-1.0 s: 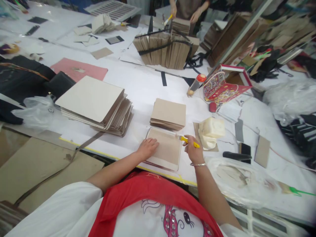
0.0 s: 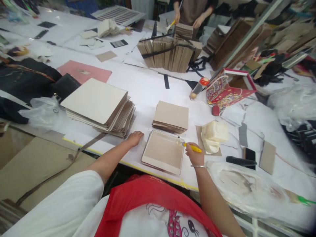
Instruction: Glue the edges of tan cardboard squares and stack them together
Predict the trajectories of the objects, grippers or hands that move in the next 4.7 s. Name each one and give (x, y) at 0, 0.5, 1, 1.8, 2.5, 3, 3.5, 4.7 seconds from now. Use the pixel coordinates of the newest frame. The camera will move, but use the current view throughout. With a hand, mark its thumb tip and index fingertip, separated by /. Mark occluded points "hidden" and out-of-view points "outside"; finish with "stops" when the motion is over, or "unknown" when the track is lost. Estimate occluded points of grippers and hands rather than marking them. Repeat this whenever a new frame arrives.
yellow-handled glue brush: (190, 147) (178, 153) (173, 149) (190, 145) (187, 142) (187, 142) (194, 144) (176, 153)
translucent white strip: (142, 140) (143, 142) (157, 147) (168, 140) (167, 138) (168, 138) (169, 138) (165, 138)
left hand: (139, 138)/(143, 135) (140, 141)/(142, 139) (150, 147)/(149, 148) (158, 136)/(153, 139) (157, 136)/(153, 138) (157, 135)/(153, 138) (155, 135)/(152, 135) (135, 160)/(134, 147)
right hand: (188, 144)/(187, 145) (174, 154)/(173, 147) (160, 156)/(164, 149) (183, 145)/(186, 143) (181, 142)/(184, 140) (182, 142)/(184, 140) (186, 143)/(190, 140) (171, 158)/(171, 152)

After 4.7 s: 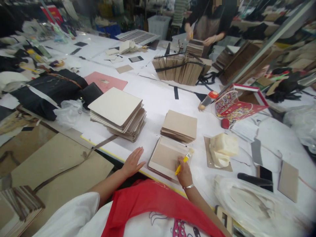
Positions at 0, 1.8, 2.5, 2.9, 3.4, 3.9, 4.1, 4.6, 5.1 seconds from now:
yellow-handled glue brush: (184, 162) (237, 167) (262, 178) (190, 122) (183, 111) (211, 122) (211, 136) (221, 148) (196, 159)
tan cardboard square: (180, 124) (180, 124) (180, 124) (180, 124) (180, 124) (180, 124) (180, 124) (186, 120) (169, 140)
left hand: (144, 163)/(144, 151) (178, 182)/(182, 172) (184, 162)/(186, 153) (184, 144)/(186, 135) (183, 142)/(185, 134) (182, 138)/(186, 134) (182, 133)/(184, 132) (180, 130)/(180, 130) (171, 149)/(168, 147)
right hand: (178, 166)/(179, 160) (234, 166)/(231, 165) (258, 167)/(250, 166) (189, 119)/(188, 122) (181, 109)/(181, 111) (209, 120)/(207, 122) (208, 132)/(206, 134) (216, 145)/(214, 142) (189, 156)/(192, 154)

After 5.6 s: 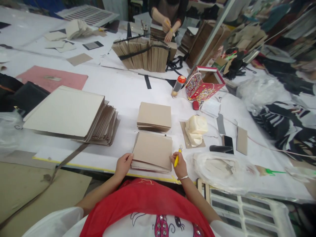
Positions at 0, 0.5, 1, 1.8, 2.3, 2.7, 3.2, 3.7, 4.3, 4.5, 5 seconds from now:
yellow-handled glue brush: (178, 158) (177, 154) (178, 152) (175, 152) (175, 152) (181, 149) (152, 134) (183, 158) (179, 161) (176, 163) (176, 163)
left hand: (133, 155)/(134, 158) (135, 154)/(132, 161) (135, 154)/(131, 161) (136, 154)/(132, 161) (135, 154)/(132, 160) (135, 154)/(129, 156) (148, 160)/(150, 151) (132, 161)/(133, 155) (138, 162)/(138, 158) stops
right hand: (172, 157)/(174, 155) (171, 154)/(173, 153) (171, 153)/(172, 151) (171, 153)/(173, 151) (170, 152)/(173, 151) (171, 150)/(176, 148) (152, 130)/(151, 133) (178, 157)/(178, 154) (171, 163)/(174, 159) (168, 167)/(171, 161) (170, 165)/(171, 159)

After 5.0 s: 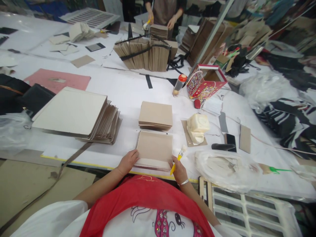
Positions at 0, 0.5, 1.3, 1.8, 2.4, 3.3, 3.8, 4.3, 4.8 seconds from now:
yellow-handled glue brush: (177, 161) (177, 159) (177, 158) (161, 156) (145, 150) (150, 152) (144, 155) (147, 155) (166, 155)
left hand: (139, 158)/(139, 154) (138, 157)/(140, 150) (139, 153)/(137, 148) (135, 160)/(136, 154) (134, 157)/(135, 154) (136, 158)/(137, 157) (134, 164)/(136, 162) (140, 147)/(137, 149) (139, 150)/(136, 151)
right hand: (171, 163)/(173, 157) (170, 162)/(173, 158) (167, 160)/(172, 155) (154, 164)/(155, 158) (140, 158)/(140, 153) (147, 158)/(147, 155) (143, 161)/(143, 159) (146, 162)/(146, 160) (162, 157)/(162, 154)

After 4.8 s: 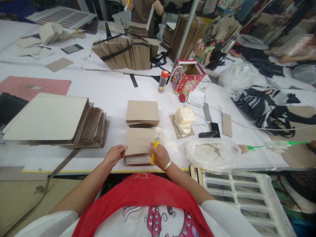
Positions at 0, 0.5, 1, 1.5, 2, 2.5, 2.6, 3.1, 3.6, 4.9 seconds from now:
yellow-handled glue brush: (155, 148) (167, 147) (168, 144) (167, 144) (166, 144) (166, 144) (165, 144) (166, 141) (166, 141) (167, 136)
left hand: (128, 147)/(126, 149) (125, 152)/(124, 154) (129, 146)/(128, 150) (128, 147)/(128, 148) (129, 146)/(128, 149) (129, 147)/(128, 149) (129, 147)/(128, 149) (128, 147)/(127, 149) (128, 147)/(127, 149) (144, 157)/(146, 150)
right hand: (151, 151)/(151, 148) (162, 146)/(164, 145) (163, 145)/(164, 145) (162, 144)/(163, 144) (162, 143)/(163, 144) (162, 143)/(164, 143) (162, 143)/(163, 143) (161, 143)/(163, 143) (161, 143)/(163, 143) (162, 139)/(165, 136)

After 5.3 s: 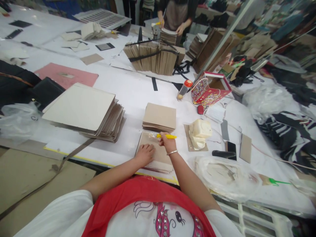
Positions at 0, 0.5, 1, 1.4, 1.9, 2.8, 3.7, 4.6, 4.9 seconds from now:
yellow-handled glue brush: (162, 136) (180, 142) (195, 163) (218, 179) (212, 177) (204, 163) (177, 141) (176, 140) (188, 142)
translucent white strip: hidden hidden hidden hidden hidden (194, 154) (158, 138) stops
left hand: (153, 158)/(156, 150) (153, 159)/(156, 150) (154, 159)/(155, 151) (153, 160)/(153, 152) (154, 160)/(154, 152) (179, 167)/(177, 158) (146, 135)/(143, 138) (146, 134)/(142, 138) (135, 139)/(132, 139)
right hand: (162, 132)/(160, 134) (179, 139)/(177, 141) (193, 159)/(191, 153) (216, 179)/(216, 176) (212, 177)/(211, 175) (193, 160)/(199, 158) (171, 142)/(174, 140) (171, 141)/(174, 138) (180, 142)/(184, 139)

